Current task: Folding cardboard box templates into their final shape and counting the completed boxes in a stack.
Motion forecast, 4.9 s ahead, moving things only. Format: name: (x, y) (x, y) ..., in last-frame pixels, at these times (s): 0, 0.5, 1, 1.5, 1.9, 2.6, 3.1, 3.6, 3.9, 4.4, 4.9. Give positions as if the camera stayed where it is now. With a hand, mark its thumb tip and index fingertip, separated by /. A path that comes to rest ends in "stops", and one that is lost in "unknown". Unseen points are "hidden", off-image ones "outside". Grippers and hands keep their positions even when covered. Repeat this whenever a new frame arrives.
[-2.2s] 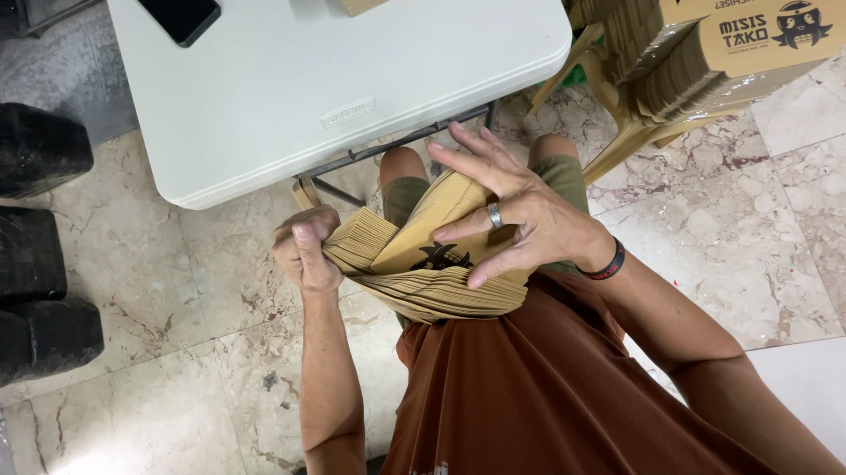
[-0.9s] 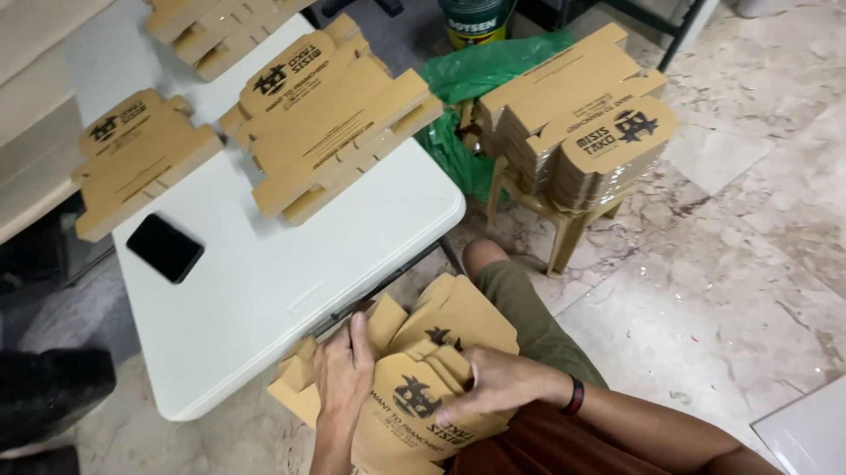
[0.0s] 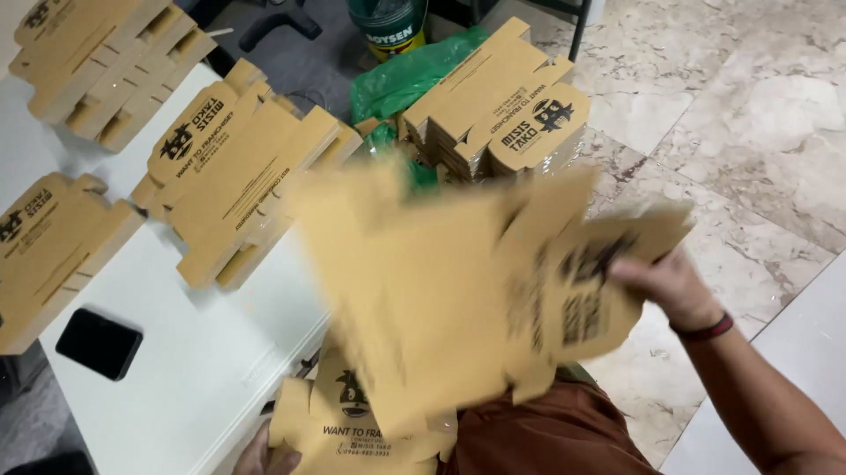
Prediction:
stack of flat brown printed box templates: (357, 429) (375, 414) (369, 447) (219, 331) (259, 230) (152, 153) (237, 171) (233, 171) (231, 165) (241, 172) (241, 172)
thin bunch of flat brown box templates: (476, 284) (487, 102) stops
left hand: (298, 449)/(293, 412) (330, 457)/(312, 403) outside/(302, 427) (166, 442)/(100, 423) (257, 310)/(217, 296) (152, 272)/(98, 251) (206, 242)/(180, 233) (239, 281)/(211, 260) (223, 286)/(211, 266) (287, 266)/(227, 237) (496, 170)/(460, 168)
right hand: (607, 270)/(595, 235) (534, 121)/(538, 114) (486, 309)/(446, 317) (319, 327)/(304, 247) (315, 213)/(294, 152) (231, 103)/(204, 72) (272, 117)/(288, 95) (332, 159)/(318, 117) (341, 155)/(318, 115) (420, 97)/(427, 33) (552, 97)/(580, 99)

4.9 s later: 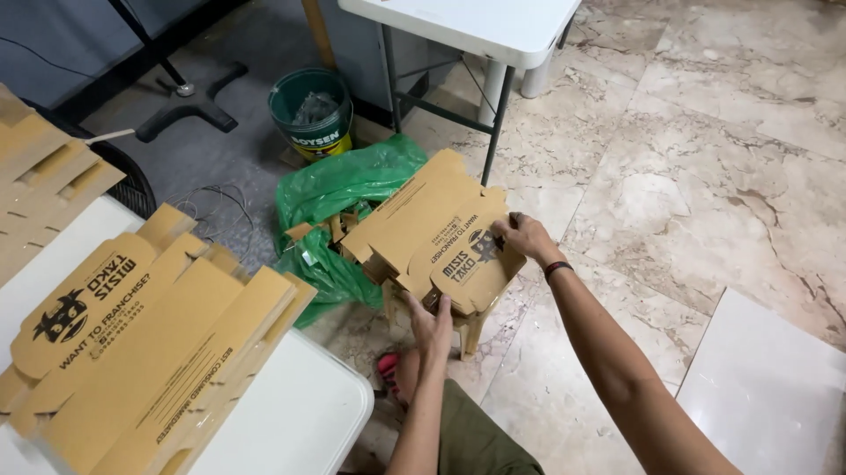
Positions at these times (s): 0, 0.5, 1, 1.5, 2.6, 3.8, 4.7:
thick bundle of flat brown box templates: hidden hidden (451, 228) (451, 228) (482, 231) outside outside
left hand: (445, 297)/(407, 290) (437, 282)/(391, 271) (421, 209)/(399, 200) (427, 210)/(409, 195) (474, 196)/(454, 180) outside outside
right hand: (486, 223)/(508, 219) (498, 224)/(517, 215) (510, 231)/(529, 246) (504, 246)/(533, 248) (541, 263)/(538, 274) outside outside/(374, 449)

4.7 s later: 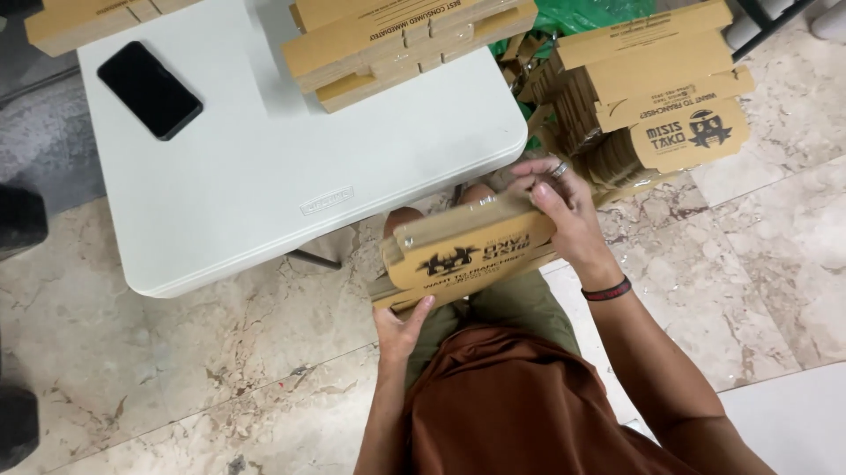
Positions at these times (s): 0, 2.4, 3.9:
thick bundle of flat brown box templates: (465, 253) (369, 267) (390, 331)
left hand: (438, 301)/(413, 273) (341, 272)/(298, 272) (358, 264)/(364, 285)
right hand: (533, 187)/(515, 171) (474, 263)/(494, 252) (378, 309)/(428, 288)

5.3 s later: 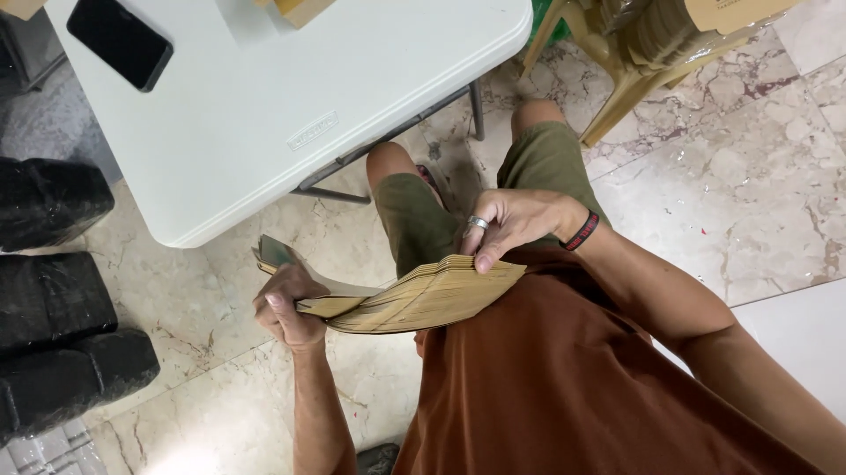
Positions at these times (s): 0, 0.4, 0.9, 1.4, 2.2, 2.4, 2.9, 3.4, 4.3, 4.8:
thick bundle of flat brown box templates: (397, 297) (404, 301) (411, 292) (412, 283) (416, 279) (414, 278) (415, 277) (411, 271) (416, 231) (446, 230)
left hand: (267, 296)/(325, 304) (263, 311)/(325, 310) (276, 306)/(323, 313) (279, 302)/(323, 310) (282, 292)/(329, 302) (287, 290)/(332, 299) (287, 288)/(329, 300) (289, 274)/(330, 293) (274, 142)/(313, 199) (286, 180)/(330, 222)
right hand: (477, 277)/(459, 271) (472, 259)/(435, 244) (481, 273)/(451, 251) (472, 250)/(446, 242) (481, 254)/(446, 236) (473, 244)/(444, 244) (484, 265)/(446, 240) (470, 240)/(441, 244) (478, 165)/(469, 135) (500, 207)/(471, 158)

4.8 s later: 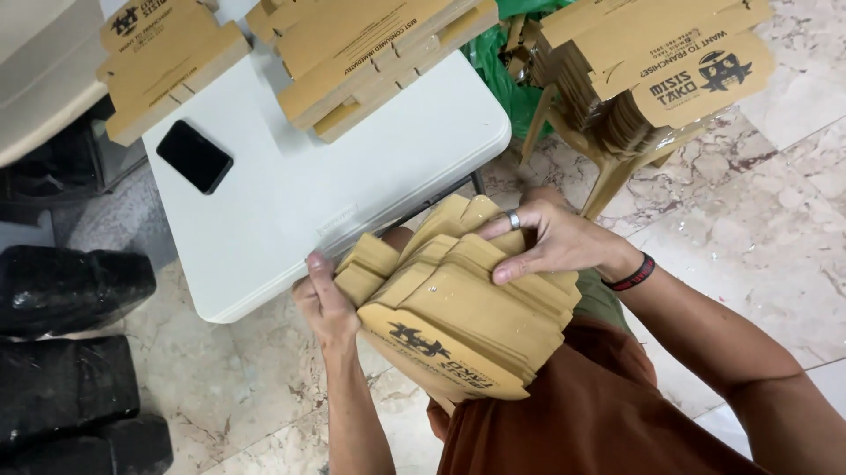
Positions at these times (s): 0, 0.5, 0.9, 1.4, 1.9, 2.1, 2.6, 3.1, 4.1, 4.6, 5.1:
thick bundle of flat brown box templates: (449, 303) (437, 312) (437, 306) (440, 308) (422, 315) (413, 321) (410, 328) (417, 322) (417, 313) stops
left hand: (315, 264)/(350, 299) (298, 289)/(338, 311) (304, 282)/(341, 307) (308, 287)/(347, 308) (300, 296)/(337, 329) (287, 309)/(326, 341) (285, 316)/(325, 347) (290, 305)/(327, 336) (296, 297)/(317, 336) (296, 295)/(318, 334) (300, 299)/(330, 331)
right hand: (491, 282)/(465, 243) (479, 294)/(440, 256) (480, 282)/(443, 250) (470, 285)/(439, 251) (469, 291)/(431, 261) (454, 309)/(415, 280) (449, 319)/(411, 284) (453, 287)/(411, 249) (465, 327)/(420, 279) (444, 283)/(408, 268) (453, 327)/(407, 272)

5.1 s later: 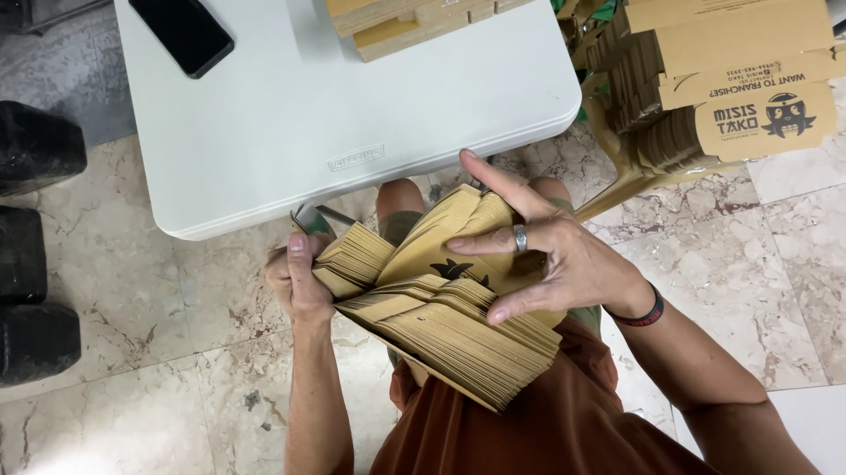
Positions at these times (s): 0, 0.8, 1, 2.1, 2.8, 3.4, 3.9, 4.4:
thick bundle of flat brown box templates: (439, 293) (437, 293) (433, 293) (399, 289) (437, 308) (414, 304) (398, 311) (407, 312)
left hand: (297, 241)/(321, 283) (293, 246)/(311, 290) (293, 244)/(312, 291) (280, 247)/(294, 292) (294, 260)/(316, 303) (294, 256)/(299, 301) (273, 272)/(293, 315) (279, 272)/(302, 313)
right hand: (492, 323)/(456, 250) (492, 311)/(450, 245) (492, 312)/(449, 245) (454, 317)/(414, 249) (487, 323)/(455, 261) (479, 317)/(436, 271) (451, 345)/(406, 277) (463, 350)/(418, 280)

